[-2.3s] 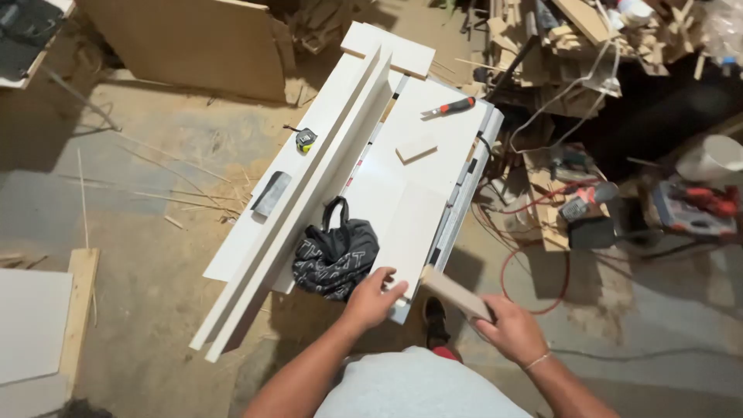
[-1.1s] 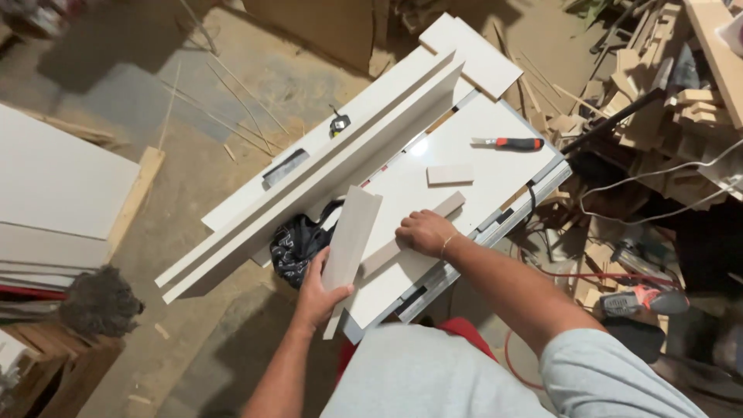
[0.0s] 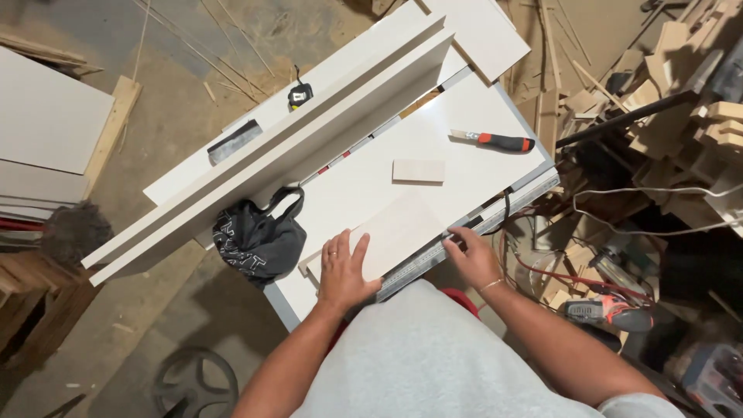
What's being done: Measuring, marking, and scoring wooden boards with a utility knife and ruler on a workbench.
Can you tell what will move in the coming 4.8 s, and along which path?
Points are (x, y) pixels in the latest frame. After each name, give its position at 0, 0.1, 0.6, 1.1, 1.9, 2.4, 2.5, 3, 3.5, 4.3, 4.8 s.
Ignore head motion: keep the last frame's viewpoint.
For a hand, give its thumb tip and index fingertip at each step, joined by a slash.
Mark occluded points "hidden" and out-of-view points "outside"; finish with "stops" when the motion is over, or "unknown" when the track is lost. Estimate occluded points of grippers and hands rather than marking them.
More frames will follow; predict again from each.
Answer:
red and black utility knife: (496, 142) (496, 142) (488, 141) (490, 220) (473, 264) (483, 280) (484, 281) (467, 259) (462, 246) stops
left hand: (379, 282)/(366, 236) (379, 281)/(364, 234) (377, 285)/(361, 229) (396, 248)/(375, 207) (409, 216)/(387, 199) stops
right hand: (444, 244)/(447, 231) (443, 236)/(446, 223) (478, 157)/(488, 134) (475, 218)/(474, 203) (474, 243)/(457, 241) (480, 270)/(470, 264) (481, 273)/(474, 256) (472, 258)/(461, 244) (461, 248)/(455, 234) stops

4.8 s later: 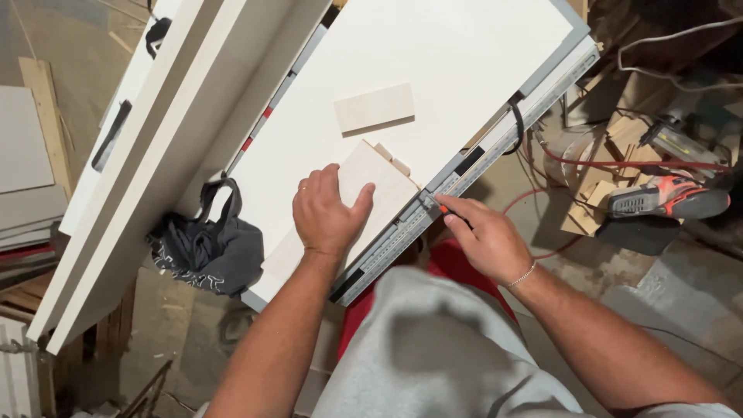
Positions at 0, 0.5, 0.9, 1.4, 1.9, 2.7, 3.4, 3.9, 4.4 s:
red and black utility knife: (450, 214) (450, 213) (443, 209) (443, 210) (442, 207) (445, 195) (448, 223) (451, 216) (449, 216)
right hand: (449, 218)/(438, 197) (450, 218)/(437, 196) (445, 217)/(435, 195) (447, 218)/(438, 197) (444, 210)/(433, 191) (448, 196)/(440, 199) (436, 211)/(430, 210) (441, 207)/(433, 208) (440, 207)/(430, 209)

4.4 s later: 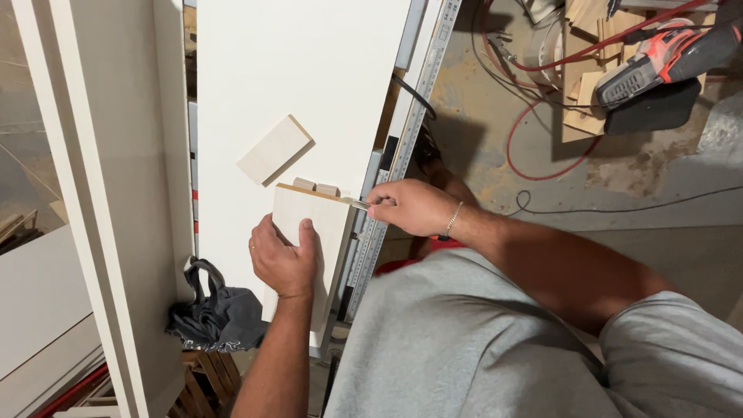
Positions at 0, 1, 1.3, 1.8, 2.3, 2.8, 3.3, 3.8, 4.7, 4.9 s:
red and black utility knife: (389, 212) (382, 194) (379, 191) (380, 185) (389, 198) (395, 227) (395, 232) (384, 256) (364, 304) (357, 312)
left hand: (308, 222)/(275, 218) (307, 222)/(273, 218) (305, 233)/(269, 222) (301, 257)/(270, 245) (304, 255)/(278, 247) (307, 262)/(280, 259) (304, 261)/(275, 260) stops
right hand: (374, 210)/(370, 212) (371, 208)/(369, 195) (367, 202)/(364, 192) (371, 196)/(369, 188) (367, 203)/(369, 194) (365, 215)/(365, 207) (362, 212)/(364, 212) (355, 235)/(356, 237) (337, 283)/(337, 285) (336, 298)/(334, 296)

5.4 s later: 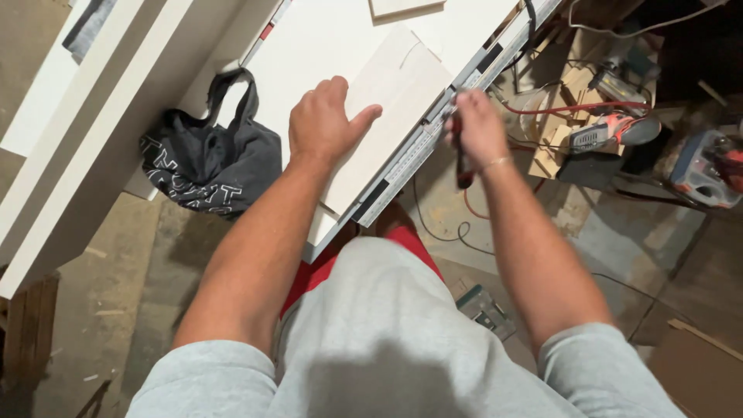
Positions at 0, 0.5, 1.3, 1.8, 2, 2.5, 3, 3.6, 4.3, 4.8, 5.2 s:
red and black utility knife: (460, 139) (474, 103) (469, 93) (470, 116) (469, 123) (466, 128) (455, 139) (457, 136) (446, 147) (424, 179) (425, 172)
right hand: (463, 96)/(451, 106) (461, 75)/(465, 96) (460, 77)/(456, 85) (453, 88)/(449, 102) (452, 85)/(447, 98) (451, 84)/(444, 98) (442, 97)/(435, 107) (441, 95)/(435, 110) (431, 108)/(424, 119) (405, 139)/(399, 151) (409, 129)/(405, 145)

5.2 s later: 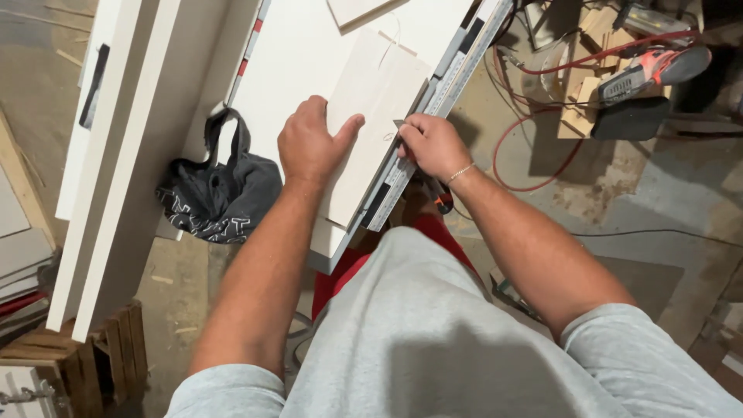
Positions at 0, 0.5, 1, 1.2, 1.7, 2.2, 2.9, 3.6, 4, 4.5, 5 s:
red and black utility knife: (424, 170) (406, 199) (401, 213) (393, 225) (376, 254) (436, 215) (463, 105) (449, 130) (452, 126) (409, 192) (399, 206)
right hand: (399, 130)/(399, 146) (385, 160)/(387, 179) (380, 173)/(379, 190) (374, 188)/(374, 205) (356, 219)/(358, 236) (429, 213)/(424, 214) (445, 69)/(448, 89) (424, 96)/(432, 116) (427, 90)/(426, 107) (385, 166)/(398, 180) (374, 182)/(371, 182)

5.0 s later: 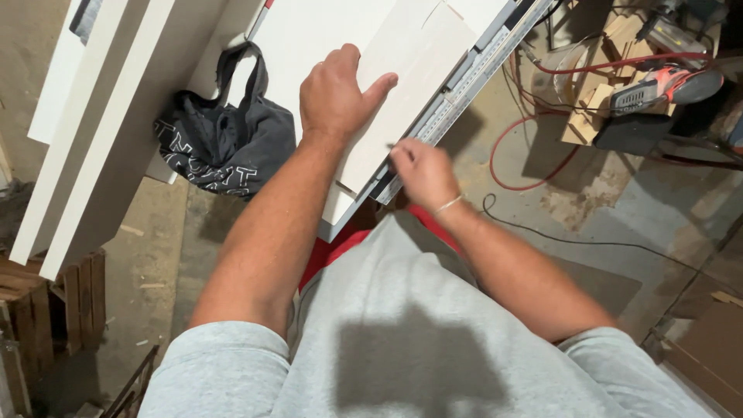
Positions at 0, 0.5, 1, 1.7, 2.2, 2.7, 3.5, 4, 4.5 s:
wide pale wooden board: (392, 88) (393, 87) (393, 88) (397, 91) (407, 116) (512, 121) (435, 150) (396, 96) (396, 108)
red and black utility knife: (416, 179) (410, 188) (385, 215) (453, 225) (480, 189) (543, 196) (562, 140) (450, 164) (429, 190)
left hand: (393, 77)/(354, 71) (394, 77)/(355, 70) (393, 76)/(353, 73) (389, 69)/(358, 64) (398, 67)/(385, 88) (506, 69)/(495, 101) (389, 154)/(402, 112) (354, 116)/(353, 73) (368, 115)/(355, 90)
right hand: (395, 150)/(389, 151) (390, 157)/(388, 169) (365, 190)/(377, 207) (434, 224)/(438, 206) (465, 147)/(460, 133) (552, 119)/(538, 138) (491, 143)/(482, 130) (434, 139)/(432, 131) (400, 146)/(409, 154)

